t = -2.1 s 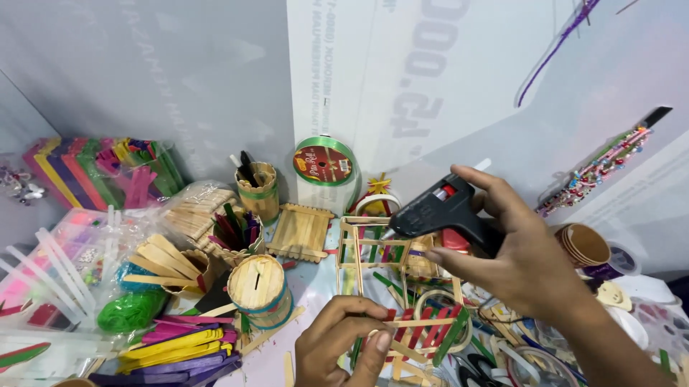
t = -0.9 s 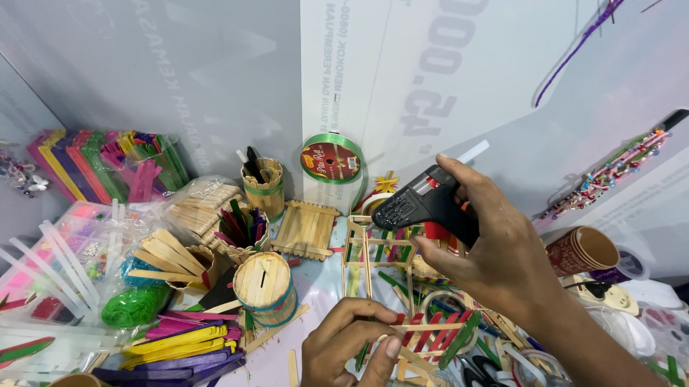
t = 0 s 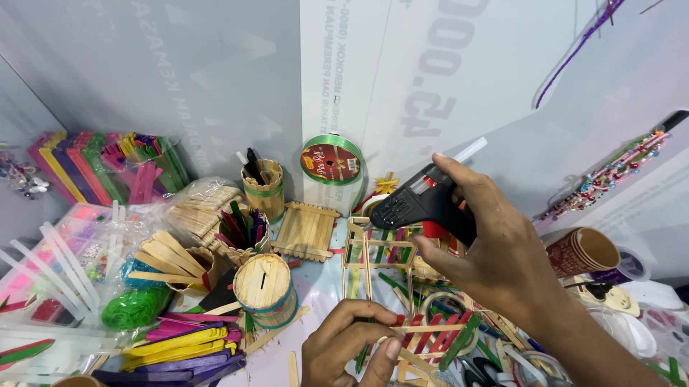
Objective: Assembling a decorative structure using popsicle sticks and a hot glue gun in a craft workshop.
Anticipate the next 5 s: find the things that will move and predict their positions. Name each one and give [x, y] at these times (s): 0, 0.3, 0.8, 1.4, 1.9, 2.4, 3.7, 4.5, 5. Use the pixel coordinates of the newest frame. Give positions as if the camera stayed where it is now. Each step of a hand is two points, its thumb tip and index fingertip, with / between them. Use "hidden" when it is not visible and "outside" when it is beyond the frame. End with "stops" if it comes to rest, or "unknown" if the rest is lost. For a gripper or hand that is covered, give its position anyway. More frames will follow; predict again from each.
black hot glue gun: [428, 204] [435, 208] [529, 209] [528, 211] [531, 211] [530, 211] [533, 204] [530, 235] [536, 233]
popsicle stick house frame with colored roof slats: [401, 288] [402, 289] [411, 287] stops
plain wooden popsicle stick: [411, 358] [410, 357] [415, 356] [416, 355] [415, 355] [415, 355] [413, 353] [412, 347] [401, 341]
right hand: [422, 241]/[438, 159] [427, 247]/[445, 160] [519, 240]/[546, 175] [522, 242]/[543, 178] [521, 243]/[544, 178] [521, 244]/[544, 176] [526, 237]/[555, 168] [522, 250]/[540, 221] [401, 345]/[407, 343]

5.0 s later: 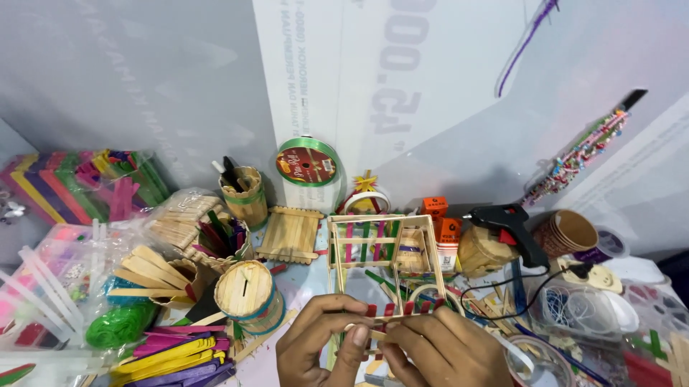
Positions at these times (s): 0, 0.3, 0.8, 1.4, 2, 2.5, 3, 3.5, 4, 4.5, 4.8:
popsicle stick house frame with colored roof slats: [385, 282] [383, 284] [391, 296] [385, 305] [385, 305] [389, 307] [393, 306] [394, 308] [379, 290] stops
plain wooden popsicle stick: [379, 335] [395, 341] [403, 257] [385, 266] [384, 266] [385, 267] [395, 270] [396, 276] [387, 296] [382, 299] [382, 301]
left hand: [362, 319]/[375, 319] [349, 330]/[368, 329] [362, 337]/[339, 302] [371, 345]/[340, 286] [371, 347]/[339, 285] [345, 281]/[339, 245] [345, 278]/[352, 263] [345, 283]/[350, 269] [338, 308]/[333, 282] [332, 307]/[331, 286] [333, 309]/[332, 290]
right hand: [380, 340]/[386, 337] [398, 345]/[398, 332] [419, 270]/[416, 248] [397, 274]/[393, 258] [394, 274]/[391, 259] [396, 272]/[391, 256] [466, 260]/[448, 234] [452, 267]/[433, 255] [445, 302]/[434, 277] [436, 307]/[429, 279] [436, 307]/[427, 286]

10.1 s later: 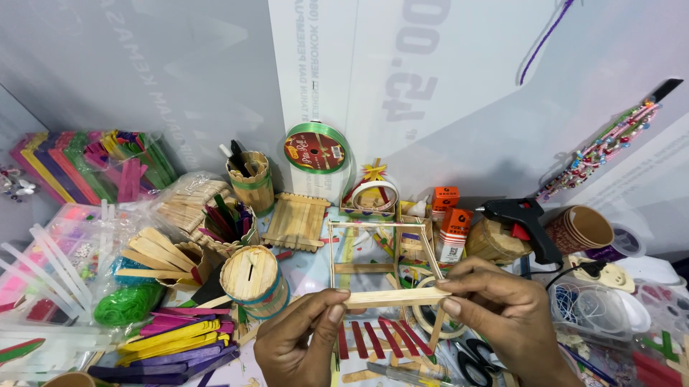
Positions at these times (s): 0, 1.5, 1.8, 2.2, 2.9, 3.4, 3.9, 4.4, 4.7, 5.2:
popsicle stick house frame with colored roof slats: [385, 288] [386, 288] [389, 290] [384, 299] [402, 291] [397, 267] [378, 261] [404, 238] [418, 208] [447, 198]
plain wooden popsicle stick: [395, 297] [396, 296] [402, 304] [399, 309] [448, 363] [442, 342] [441, 333] [422, 326] [414, 311] [401, 289]
left hand: [336, 303]/[342, 290] [338, 302]/[345, 291] [340, 310]/[345, 299] [338, 318]/[343, 306] [409, 371]/[416, 360] [398, 350]/[404, 311] [426, 355]/[427, 328] [389, 352]/[362, 279] [333, 321]/[324, 304] [329, 270]/[354, 275]
right hand: [445, 305]/[438, 285] [445, 304]/[438, 284] [452, 311]/[446, 287] [451, 313]/[443, 290] [465, 292]/[441, 267] [469, 278]/[448, 255] [450, 270]/[430, 253] [465, 273]/[454, 270] [470, 297]/[465, 275] [467, 292]/[466, 284]

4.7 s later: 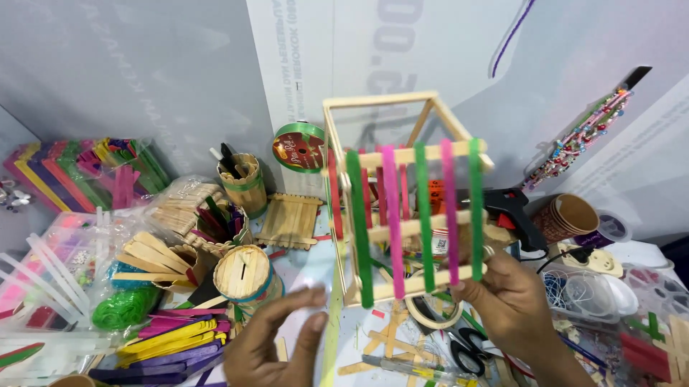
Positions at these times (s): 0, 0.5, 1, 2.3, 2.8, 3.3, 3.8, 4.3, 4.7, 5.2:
black hot glue gun: [511, 207] [511, 207] [511, 207] [511, 207] [511, 207] [511, 207] [511, 207] [494, 200] [494, 193] [488, 200]
popsicle stick house frame with colored roof slats: [404, 202] [431, 191] [431, 251] [423, 287] [432, 289] [405, 271] [416, 282] [405, 288] [424, 295] [432, 295]
plain wooden popsicle stick: [403, 302] [390, 281] [378, 262] [383, 273] [379, 270] [375, 268] [371, 265] [365, 264] [370, 264] [370, 265]
left hand: [321, 313]/[313, 298] [318, 266]/[345, 270] [330, 262]/[345, 254] [337, 268]/[350, 261] [341, 273]/[356, 271] [327, 266]/[343, 262] [325, 265]/[338, 256] stops
right hand: [455, 285]/[451, 265] [454, 281]/[453, 273] [420, 327]/[415, 295] [437, 291]/[418, 276] [369, 333]/[356, 332] [452, 282]/[443, 268] [483, 322]/[467, 321] [504, 230]/[522, 211] [514, 222]/[522, 208] [532, 224]/[509, 213]

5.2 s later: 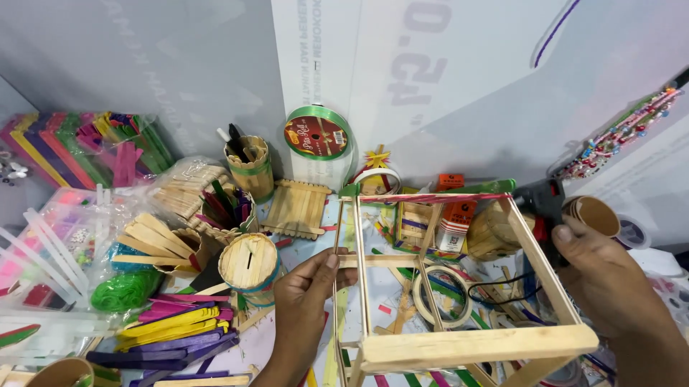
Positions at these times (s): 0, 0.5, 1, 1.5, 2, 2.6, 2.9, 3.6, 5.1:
black hot glue gun: [544, 206] [515, 237] [487, 254] [418, 258] [386, 249] [372, 249] [370, 249] [373, 249] [381, 250]
popsicle stick house frame with colored roof slats: [447, 296] [432, 274] [447, 289] [441, 281] [439, 281] [442, 277] [445, 277] [444, 277] [450, 284]
plain wooden popsicle stick: [382, 261] [381, 263] [379, 265] [355, 265] hidden hidden hidden hidden hidden
right hand: [556, 227]/[530, 214] [538, 281]/[544, 267] [489, 285]/[490, 250] [410, 291]/[395, 260] [386, 278]/[375, 272] [380, 278]/[374, 263] [390, 265]/[377, 252] [393, 246]/[375, 247] [383, 288]/[374, 262]

